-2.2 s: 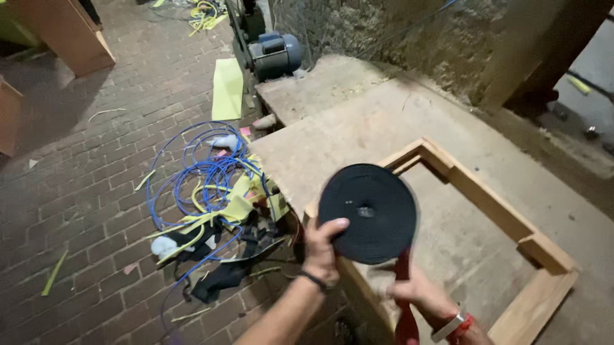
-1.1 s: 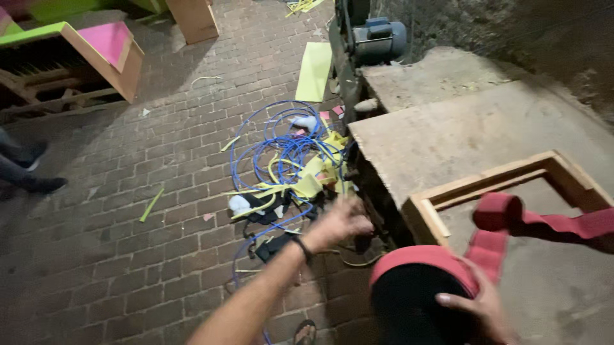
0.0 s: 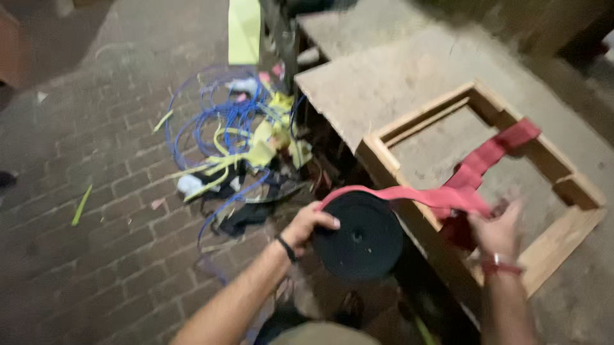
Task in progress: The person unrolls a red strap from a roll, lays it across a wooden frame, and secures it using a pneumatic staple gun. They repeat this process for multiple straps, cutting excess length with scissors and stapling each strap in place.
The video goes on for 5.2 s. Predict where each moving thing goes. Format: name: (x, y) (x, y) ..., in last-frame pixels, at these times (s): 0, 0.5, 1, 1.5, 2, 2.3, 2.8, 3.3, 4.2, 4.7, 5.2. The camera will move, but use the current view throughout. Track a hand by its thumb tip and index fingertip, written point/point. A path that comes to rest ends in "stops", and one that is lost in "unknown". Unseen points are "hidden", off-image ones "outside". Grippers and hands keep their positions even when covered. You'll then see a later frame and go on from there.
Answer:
roll of red strap with black sides: (358, 234) (350, 256) (427, 227) (448, 246) (321, 219) (287, 240) (297, 209) (402, 170) (329, 181) (383, 165) (310, 194)
left hand: (333, 226)/(339, 216) (327, 224)/(335, 225) (265, 254)/(270, 257) (268, 229)/(264, 236) (296, 243)/(306, 221) (285, 252)/(273, 226) (293, 266)/(298, 233) (270, 278)/(273, 254) (275, 273)/(268, 245) (185, 283)/(185, 255) (282, 283)/(291, 239)
right hand: (468, 215)/(503, 193) (374, 249)/(366, 233) (436, 269)/(434, 233) (450, 284)/(454, 253) (330, 278)/(361, 236) (298, 278)/(308, 215) (306, 217)/(332, 195) (409, 210)/(416, 180) (334, 222)/(336, 190) (392, 208)/(401, 175) (324, 225)/(330, 195)

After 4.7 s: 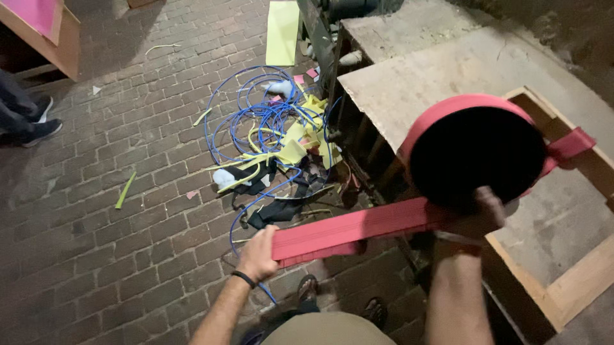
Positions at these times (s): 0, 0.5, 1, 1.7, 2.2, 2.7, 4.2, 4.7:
roll of red strap with black sides: (475, 155) (399, 180) (452, 177) (404, 185) (481, 175) (374, 199) (412, 146) (414, 189)
left hand: (277, 253)/(276, 230) (368, 257)/(373, 221) (313, 256)/(313, 234) (384, 261)/(393, 218) (305, 273)/(301, 242) (351, 229)/(349, 212) (293, 245)/(295, 232) (324, 250)/(313, 212)
right hand: (488, 190)/(491, 165) (420, 204)/(420, 181) (454, 204)/(457, 182) (409, 210)/(407, 189) (483, 198)/(481, 179) (378, 227)/(382, 207) (408, 168)/(407, 153) (408, 210)/(403, 197)

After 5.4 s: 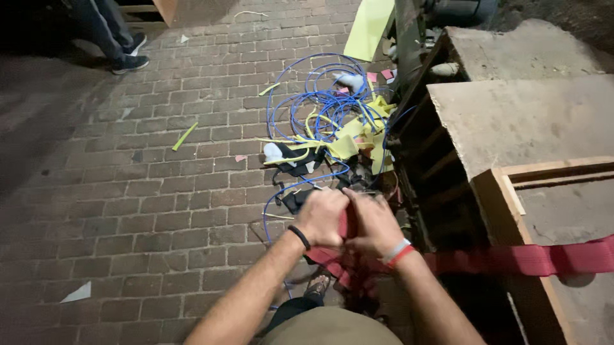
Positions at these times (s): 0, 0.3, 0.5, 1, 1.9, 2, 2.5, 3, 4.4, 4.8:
roll of red strap with black sides: (345, 220) (365, 217) (395, 191) (537, 206) (490, 248) (490, 250) (530, 230) (396, 199) (342, 216) (362, 217)
left hand: (340, 231)/(343, 207) (355, 220)/(328, 188) (393, 262)/(388, 244) (333, 255)/(345, 231) (420, 303)/(428, 277) (408, 294)/(414, 276) (263, 239)/(264, 231) (361, 273)/(357, 262) (335, 226)/(336, 194) (349, 219)/(335, 185)
right hand: (353, 240)/(354, 189) (368, 219)/(387, 196) (410, 205)/(411, 197) (524, 236)/(534, 211) (510, 284)/(511, 252) (511, 283)/(515, 251) (536, 256)/(552, 230) (414, 232)/(425, 202) (363, 233)/(386, 191) (364, 221)/(384, 199)

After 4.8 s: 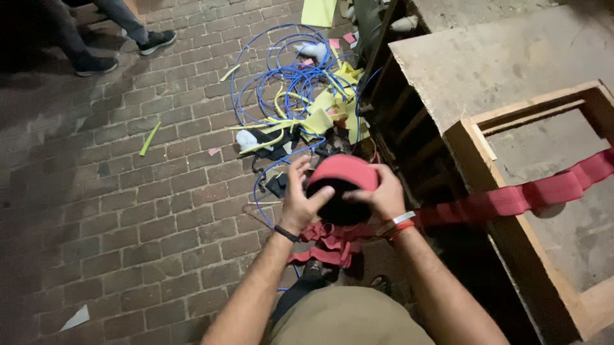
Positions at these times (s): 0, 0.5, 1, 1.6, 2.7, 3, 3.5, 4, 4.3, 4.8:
roll of red strap with black sides: (342, 190) (407, 145) (521, 141) (429, 150) (439, 144) (498, 148) (401, 159) (543, 184) (487, 203) (441, 172)
left hand: (329, 194)/(309, 162) (348, 230)/(349, 208) (207, 233)/(205, 216) (316, 221)/(325, 205) (310, 225)/(311, 201) (228, 220)/(203, 202) (384, 235)/(390, 205) (243, 215)/(232, 194) (302, 239)/(303, 209) (302, 240)/(320, 229)
right hand: (344, 193)/(361, 167) (418, 164)/(419, 148) (498, 161)/(496, 146) (443, 171)/(460, 146) (449, 166)/(442, 146) (509, 171)/(503, 155) (416, 186)/(406, 168) (528, 197)/(521, 185) (470, 210)/(463, 207) (445, 195)/(443, 177)

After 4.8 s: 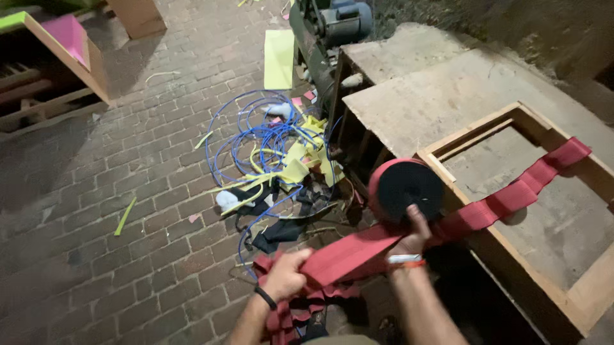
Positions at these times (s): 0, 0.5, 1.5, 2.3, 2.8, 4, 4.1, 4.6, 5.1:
roll of red strap with black sides: (406, 192) (412, 215) (362, 206) (462, 199) (374, 192) (407, 183) (414, 180) (354, 206) (337, 228)
left hand: (299, 278)/(314, 263) (297, 268)/(297, 247) (325, 252)/(314, 220) (249, 266)/(228, 251) (312, 266)/(313, 248) (248, 269)/(244, 251) (237, 274)/(227, 254) (356, 226)/(349, 200) (333, 246)/(321, 202)
right hand: (414, 210)/(409, 196) (407, 229)/(404, 217) (364, 222)/(358, 213) (456, 202)/(451, 189) (385, 202)/(390, 179) (421, 188)/(433, 173) (425, 186)/(438, 172) (371, 221)/(383, 186) (341, 244)/(345, 208)

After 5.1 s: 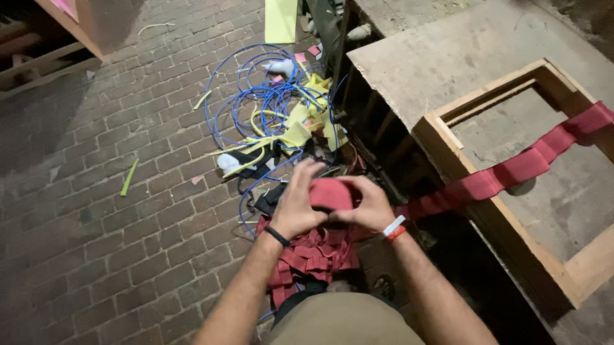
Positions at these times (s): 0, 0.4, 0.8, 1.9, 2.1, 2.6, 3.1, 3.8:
roll of red strap with black sides: (331, 196) (410, 145) (613, 203) outside outside outside outside (516, 181)
left hand: (327, 215)/(315, 168) (357, 233)/(351, 209) (283, 216)/(281, 210) (492, 284)/(489, 231) (587, 311)/(575, 263) (417, 264)/(410, 237) (470, 271)/(490, 259) (445, 254)/(454, 239)
right hand: (335, 213)/(342, 175) (427, 169)/(418, 149) (585, 204)/(573, 180) outside outside outside outside (537, 204)/(594, 170)

